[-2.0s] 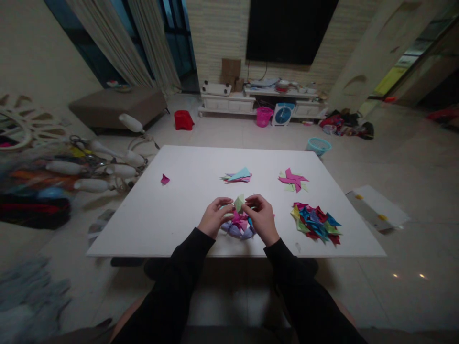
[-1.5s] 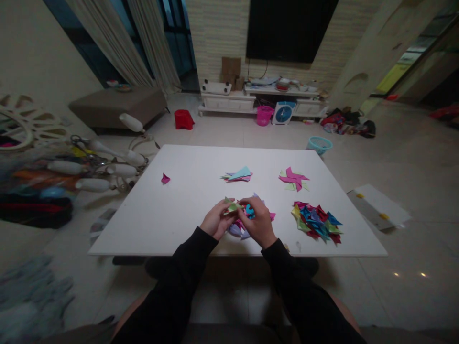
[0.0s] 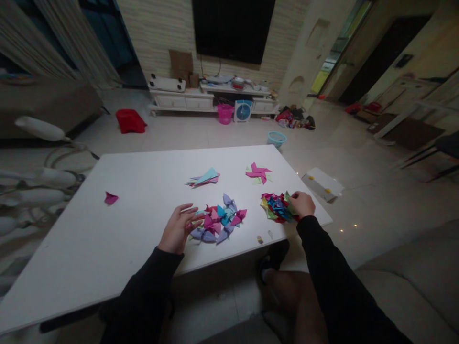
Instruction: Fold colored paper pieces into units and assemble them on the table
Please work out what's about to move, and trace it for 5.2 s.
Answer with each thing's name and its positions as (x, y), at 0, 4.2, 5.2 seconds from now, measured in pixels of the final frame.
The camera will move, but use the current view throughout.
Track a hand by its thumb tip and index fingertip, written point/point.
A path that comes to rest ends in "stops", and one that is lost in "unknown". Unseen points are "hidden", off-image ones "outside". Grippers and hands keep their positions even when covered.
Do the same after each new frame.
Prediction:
left hand: (198, 213)/(192, 206) (170, 262)/(178, 265) (129, 205)/(126, 204)

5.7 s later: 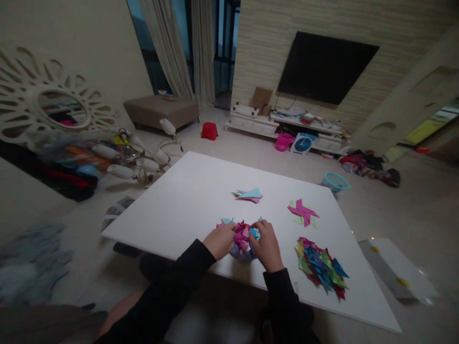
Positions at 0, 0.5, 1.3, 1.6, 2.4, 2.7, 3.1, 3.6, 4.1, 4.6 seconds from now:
magenta folded paper unit: (240, 228) (242, 234) (243, 228) (244, 230) (244, 229) (246, 230) (250, 231) stops
left hand: (234, 242)/(238, 242) (237, 242)/(242, 242) (246, 231)/(243, 220) (247, 236)/(246, 230) (246, 232)/(245, 229) (247, 232)/(245, 229) (250, 234)/(247, 230) stops
right hand: (252, 231)/(250, 230) (246, 240)/(244, 238) (251, 229)/(249, 231) (248, 234)/(246, 235) (246, 235)/(244, 237) (248, 233)/(246, 236) stops

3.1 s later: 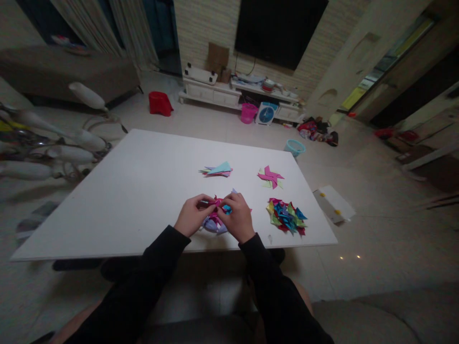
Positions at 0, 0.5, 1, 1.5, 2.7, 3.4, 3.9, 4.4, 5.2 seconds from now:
magenta folded paper unit: (217, 203) (218, 202) (217, 203) (217, 203) (304, 211) hidden hidden hidden hidden
left hand: (219, 206)/(216, 204) (219, 207)/(216, 204) (221, 207)/(216, 204) (221, 208)/(217, 205) (222, 205)/(219, 202) (168, 181)/(200, 171) (160, 180)/(192, 167) (157, 181)/(190, 168) (152, 180)/(162, 163)
right hand: (218, 207)/(218, 210) (219, 207)/(219, 210) (218, 207)/(219, 210) (219, 208)/(219, 211) (307, 214)/(306, 215) (259, 188)/(243, 173) (260, 189)/(247, 175) (263, 191)/(250, 175) (267, 192)/(257, 176)

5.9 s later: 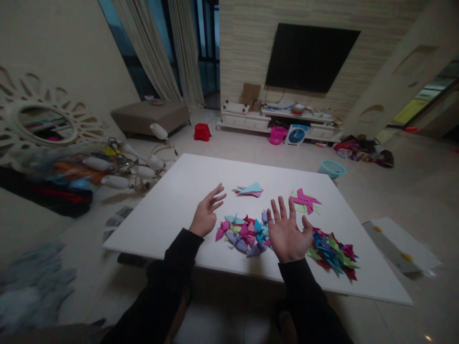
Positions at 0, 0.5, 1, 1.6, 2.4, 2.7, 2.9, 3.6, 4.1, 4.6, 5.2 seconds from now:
left hand: (212, 221)/(221, 187) (257, 259)/(278, 226) (263, 269)/(274, 224) (261, 264)/(269, 224) (262, 255)/(270, 222) (261, 254)/(269, 220) (261, 256)/(269, 220) (259, 254)/(272, 221) (259, 256)/(272, 223) (265, 258)/(275, 224) (248, 273)/(251, 273)
right hand: (303, 215)/(292, 199) (288, 216)/(278, 201) (288, 216)/(280, 200) (272, 217)/(273, 202) (266, 222)/(269, 204) (264, 222)/(267, 205) (265, 222)/(267, 205) (259, 220)/(262, 201) (260, 220)/(261, 201) (262, 220)/(264, 202) (258, 230)/(259, 215)

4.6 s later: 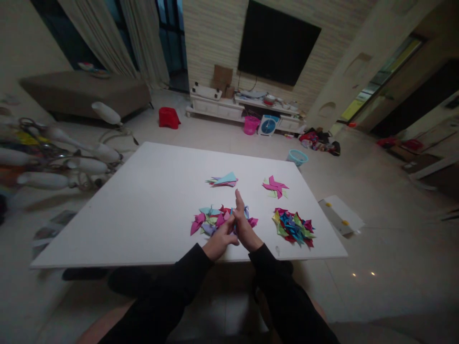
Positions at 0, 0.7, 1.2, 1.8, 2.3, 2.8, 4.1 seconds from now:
bunch of green, lavender, teal and pink paper cranes: (205, 220) (205, 220) (200, 221) (120, 215) stops
pair of magenta and pink paper cranes: (222, 221) (222, 221) (222, 221) (222, 221) (222, 221) (219, 222) (137, 183)
left hand: (239, 244)/(248, 211) (223, 261)/(226, 260) unknown
right hand: (236, 208)/(237, 190) (233, 218)/(234, 204) (202, 227)/(195, 215) (122, 214)/(121, 203) unknown

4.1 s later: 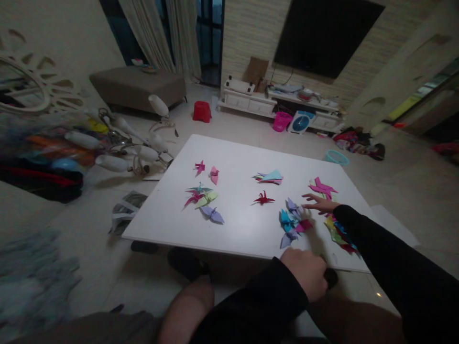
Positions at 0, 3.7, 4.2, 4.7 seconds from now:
stack of folded paper airplanes: (270, 177) (270, 177) (267, 181) (272, 188)
right hand: (302, 205)/(301, 198) (246, 182)/(242, 178) (268, 185)/(268, 179) (273, 193)/(274, 189)

